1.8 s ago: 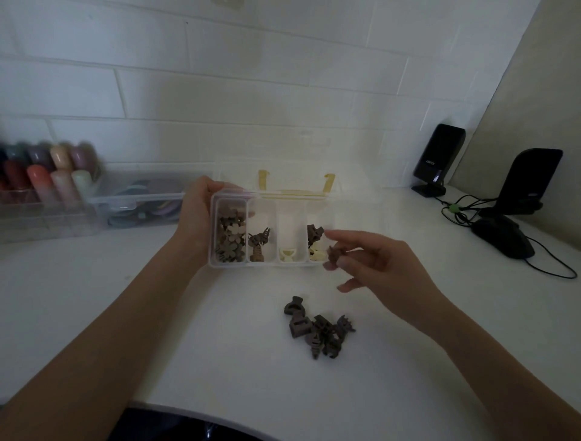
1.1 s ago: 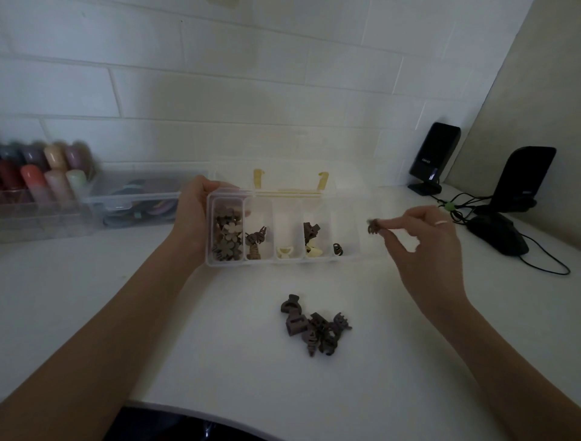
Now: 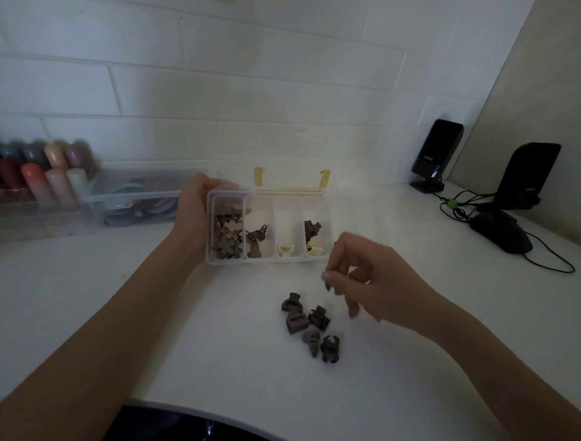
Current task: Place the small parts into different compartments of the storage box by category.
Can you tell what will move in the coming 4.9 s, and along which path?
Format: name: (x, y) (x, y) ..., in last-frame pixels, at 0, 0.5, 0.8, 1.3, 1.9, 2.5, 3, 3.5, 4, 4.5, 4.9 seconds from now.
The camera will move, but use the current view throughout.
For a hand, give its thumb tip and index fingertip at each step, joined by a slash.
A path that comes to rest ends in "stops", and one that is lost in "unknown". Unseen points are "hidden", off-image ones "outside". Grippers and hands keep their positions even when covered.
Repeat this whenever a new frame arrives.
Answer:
clear compartment box with yellow handle: (294, 224) (295, 224) (295, 224) (294, 224) (295, 224) (300, 226) (307, 231) (307, 230) (307, 231) (312, 235) (312, 235)
spiky gray-brown claw clip: (330, 282) (347, 244) (365, 225) (372, 235) (379, 257) stops
dark brown square claw clip: (319, 317) (319, 317) (319, 317) (319, 317) (319, 313) (332, 234) (323, 226) stops
taupe square claw clip: (297, 322) (297, 322) (297, 322) (297, 322) (297, 322) (297, 322) (297, 322) (295, 320) (343, 235) (336, 223) hidden
left hand: (224, 183)/(236, 193) (222, 182)/(237, 192) (228, 184)/(238, 193) (228, 184)/(238, 193) (223, 182)/(235, 192) (227, 183)/(244, 196) (234, 187)/(249, 200) (235, 187)/(250, 200) (234, 187)/(252, 200) (243, 192)/(261, 204) (243, 191)/(260, 204)
right hand: (323, 275)/(334, 272) (339, 248)/(338, 240) (362, 232)/(364, 224) (370, 236)/(366, 231) (305, 319)/(305, 310) (343, 250)/(336, 246) (340, 246)/(331, 242) (292, 315)/(273, 305) (340, 241)/(340, 239) (335, 240)/(329, 239) (338, 243)/(329, 225)

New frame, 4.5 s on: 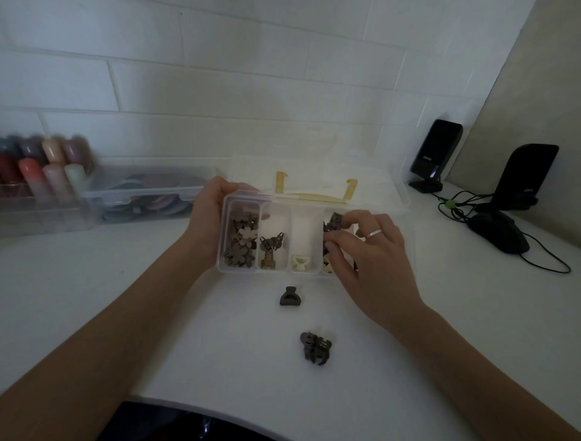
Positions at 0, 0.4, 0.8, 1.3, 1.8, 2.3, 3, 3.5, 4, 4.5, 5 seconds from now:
clear compartment box with yellow handle: (311, 233) (311, 233) (309, 233) (303, 230) (303, 230) (302, 232) (304, 231) (305, 232) (306, 232) (307, 231) (298, 230)
small rounded taupe claw clip: (308, 341) (308, 341) (308, 341) (302, 322) (302, 295) (334, 248) (310, 253) (264, 255) stops
arched taupe claw clip: (290, 296) (290, 296) (290, 296) (290, 296) (290, 296) (290, 296) (290, 296) (290, 296) (282, 291) (279, 296) (292, 254)
dark flower-shaped claw clip: (320, 351) (320, 351) (320, 351) (318, 323) (310, 312) stops
left hand: (242, 189)/(260, 201) (242, 188)/(260, 201) (241, 190)/(254, 201) (230, 185)/(241, 199) (229, 185)/(244, 196) (229, 187)/(245, 197) (231, 190)/(247, 198) (231, 190)/(246, 199) (231, 186)/(248, 198) (232, 188)/(246, 196) (223, 185)/(242, 193)
right hand: (334, 238)/(328, 237) (337, 241)/(328, 224) (327, 257)/(337, 265) (289, 336)/(298, 314) (290, 311)/(297, 286) (341, 247)/(325, 240) (316, 257)/(314, 256) (286, 258)/(284, 255) (277, 293)/(289, 294) (275, 301)/(288, 290) (294, 255)/(298, 255)

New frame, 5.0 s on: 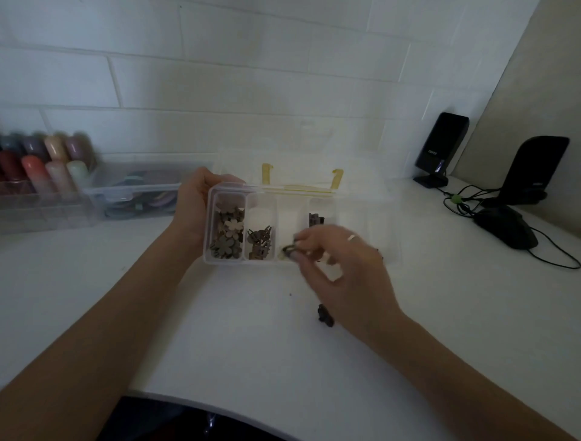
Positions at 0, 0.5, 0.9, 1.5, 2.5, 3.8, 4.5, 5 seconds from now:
arched taupe claw clip: (292, 249) (358, 209) (294, 240) stops
dark flower-shaped claw clip: (325, 316) (325, 316) (325, 316) (325, 316) (327, 308) (299, 254) (248, 206) (252, 206)
left hand: (224, 181)/(242, 188) (223, 181)/(242, 189) (229, 184)/(246, 192) (231, 184)/(249, 194) (228, 183)/(243, 193) (226, 181)/(240, 190) (240, 182)/(259, 198) (246, 186)/(259, 199)
right hand: (296, 250)/(299, 250) (361, 204)/(366, 208) (304, 236)/(310, 245) (290, 251)/(290, 238) (298, 300)/(327, 297) (289, 263)/(293, 247) (248, 210)/(253, 211) (348, 149)/(352, 117)

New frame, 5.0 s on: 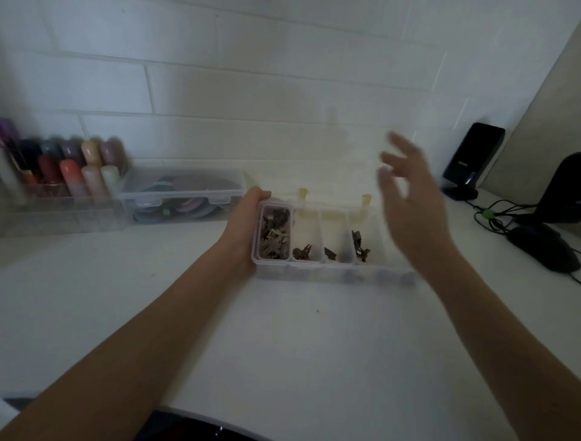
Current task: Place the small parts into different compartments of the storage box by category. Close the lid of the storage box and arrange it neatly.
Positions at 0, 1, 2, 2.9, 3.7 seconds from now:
clear compartment box with yellow handle: (336, 238) (345, 246) (341, 246) (340, 242) (304, 194)
left hand: (273, 196)/(286, 209) (261, 204)/(290, 201) (288, 212)/(291, 203) (303, 246)/(280, 212) (278, 217)/(276, 184)
right hand: (384, 164)/(389, 131) (465, 208)/(427, 207) (410, 231)/(402, 229) (382, 247)/(411, 231) (320, 211)/(342, 175)

